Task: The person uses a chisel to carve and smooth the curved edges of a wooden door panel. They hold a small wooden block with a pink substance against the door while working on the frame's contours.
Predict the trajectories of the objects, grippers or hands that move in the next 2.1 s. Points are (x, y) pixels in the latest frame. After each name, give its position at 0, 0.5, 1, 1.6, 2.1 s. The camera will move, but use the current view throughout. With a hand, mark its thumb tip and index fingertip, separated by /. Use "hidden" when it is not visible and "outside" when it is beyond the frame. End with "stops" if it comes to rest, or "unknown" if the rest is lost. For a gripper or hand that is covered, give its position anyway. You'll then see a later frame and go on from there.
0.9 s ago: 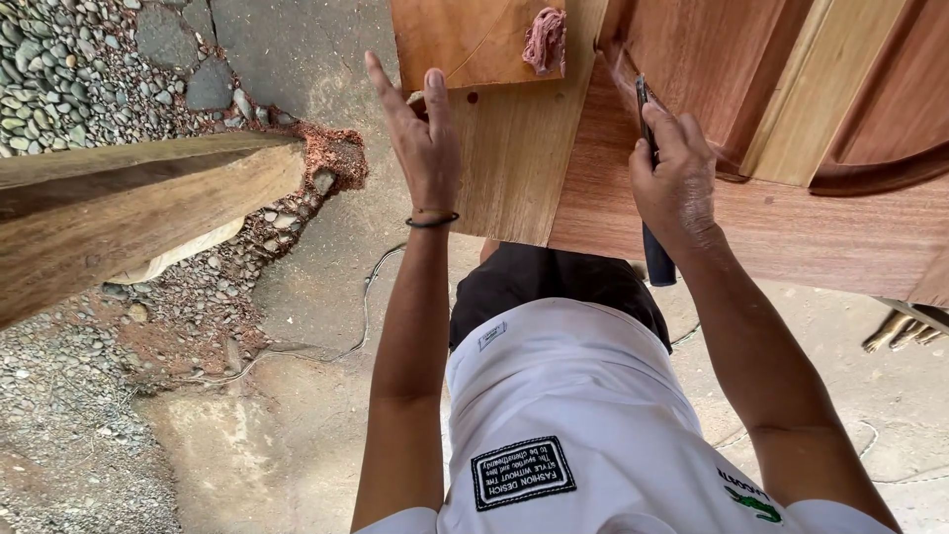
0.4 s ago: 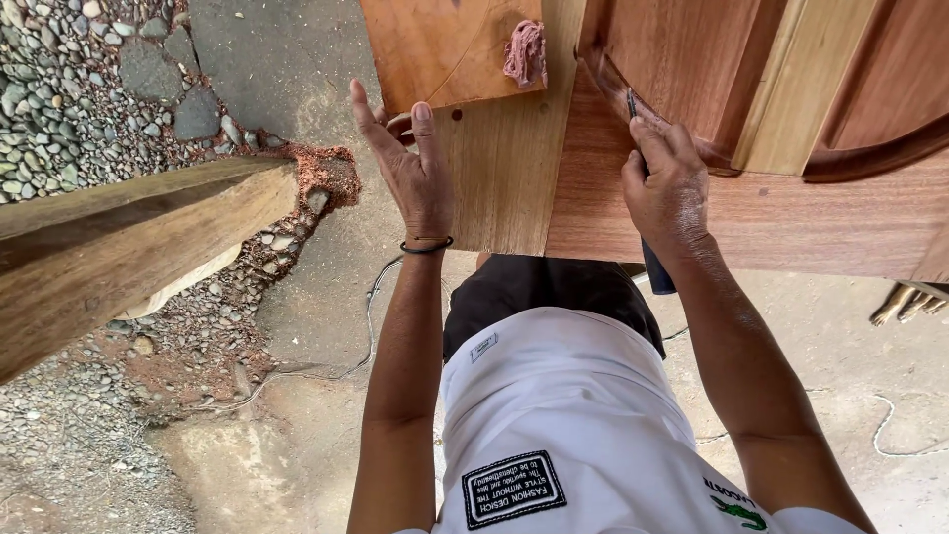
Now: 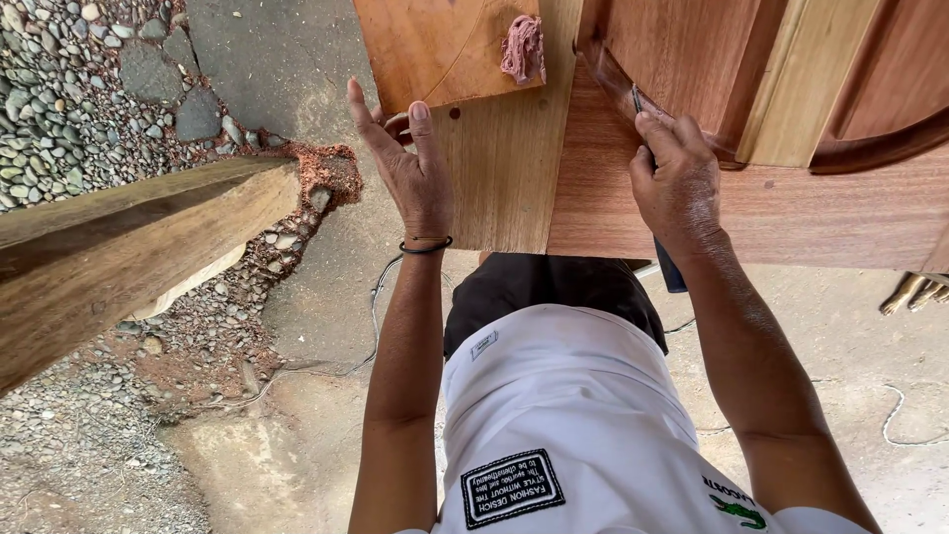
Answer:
chisel with dark blue handle: (652, 178) (657, 187) (648, 182) (652, 188) (671, 200)
right hand: (646, 148)/(641, 111) (654, 159)/(647, 124) (642, 150)/(641, 114) (645, 156)/(641, 123) (666, 168)/(663, 136)

